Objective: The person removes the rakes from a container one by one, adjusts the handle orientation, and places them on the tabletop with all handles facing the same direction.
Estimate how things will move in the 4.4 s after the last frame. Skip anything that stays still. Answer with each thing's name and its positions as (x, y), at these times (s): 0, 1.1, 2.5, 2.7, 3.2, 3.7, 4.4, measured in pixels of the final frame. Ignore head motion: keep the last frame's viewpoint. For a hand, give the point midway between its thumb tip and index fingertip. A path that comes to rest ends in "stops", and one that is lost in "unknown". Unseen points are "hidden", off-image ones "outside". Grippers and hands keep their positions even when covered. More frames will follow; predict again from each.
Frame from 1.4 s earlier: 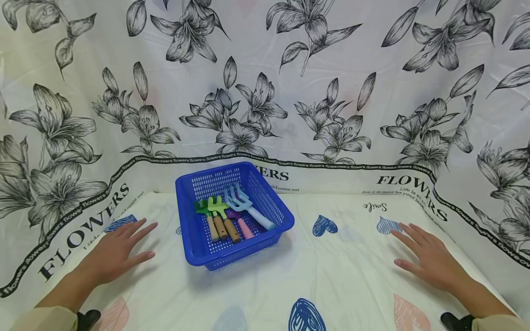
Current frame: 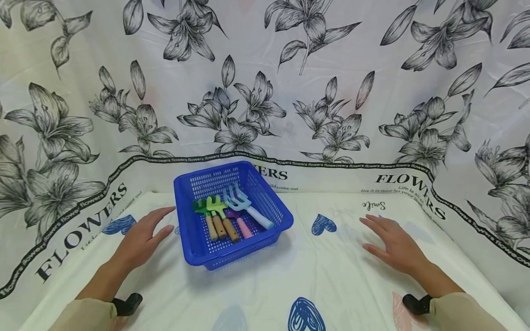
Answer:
left hand: (167, 217) (176, 210) stops
right hand: (359, 235) (318, 225) (272, 203) (266, 199) (248, 200) (241, 207) (233, 224)

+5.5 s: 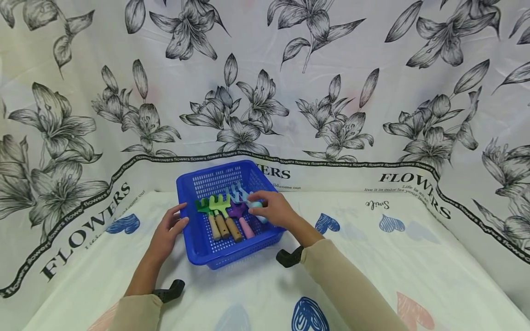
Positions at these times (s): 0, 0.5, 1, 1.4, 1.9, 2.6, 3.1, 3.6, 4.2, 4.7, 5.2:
light blue rake with turquoise-tipped handle: (252, 202) (251, 197) (263, 180) (282, 181) (297, 192) (304, 206) (302, 208) stops
right hand: (242, 206) (248, 199) (268, 185) (285, 187) (298, 199) (301, 214) (297, 222) (296, 223) (297, 222) (300, 201) (282, 192)

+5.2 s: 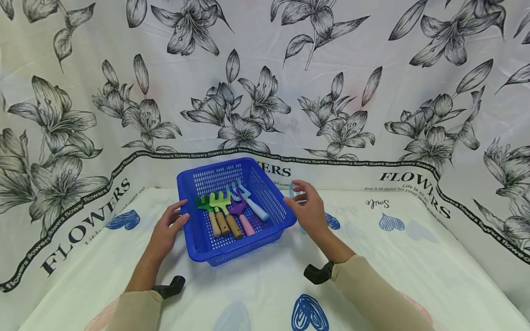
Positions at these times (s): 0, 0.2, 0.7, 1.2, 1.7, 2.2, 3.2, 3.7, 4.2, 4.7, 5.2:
purple rake with pink handle: (241, 214) (241, 214) (241, 214) (241, 214) (241, 214) (241, 214) (243, 215) (244, 207) (243, 205) (243, 200) (244, 193)
right hand: (283, 190) (275, 190) (257, 193) (242, 200) (233, 202) (231, 219) (232, 225) (237, 213) (238, 202) (243, 200) (248, 192)

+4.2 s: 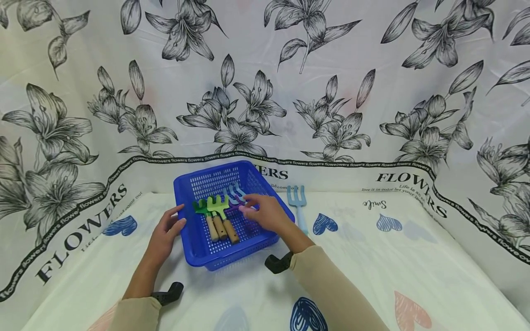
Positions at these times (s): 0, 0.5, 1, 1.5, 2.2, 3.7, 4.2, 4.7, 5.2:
purple rake with pink handle: (240, 208) (240, 203) (241, 196) (245, 187) (266, 183) (320, 201) (324, 201) (325, 206) (322, 209)
right hand: (235, 205) (239, 203) (245, 195) (253, 189) (277, 186) (319, 203) (323, 204) (326, 216) (323, 226)

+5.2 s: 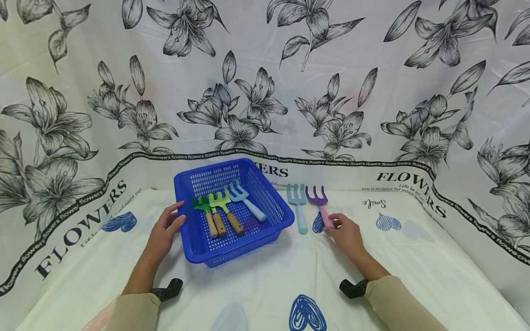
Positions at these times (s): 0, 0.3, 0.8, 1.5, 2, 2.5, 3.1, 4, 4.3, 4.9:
right hand: (323, 224) (322, 226) (321, 225) (313, 208) (292, 191) (266, 190) (242, 206) (234, 219) stops

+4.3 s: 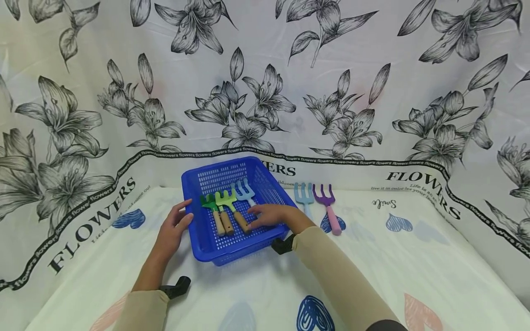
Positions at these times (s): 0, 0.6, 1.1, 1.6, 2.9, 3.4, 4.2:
light blue rake with pale blue handle: (251, 200) (252, 202) (253, 195) (255, 193) (274, 201) (286, 194) (306, 184)
right hand: (241, 221) (240, 218) (244, 199) (249, 195) (287, 190) (308, 182) (334, 175)

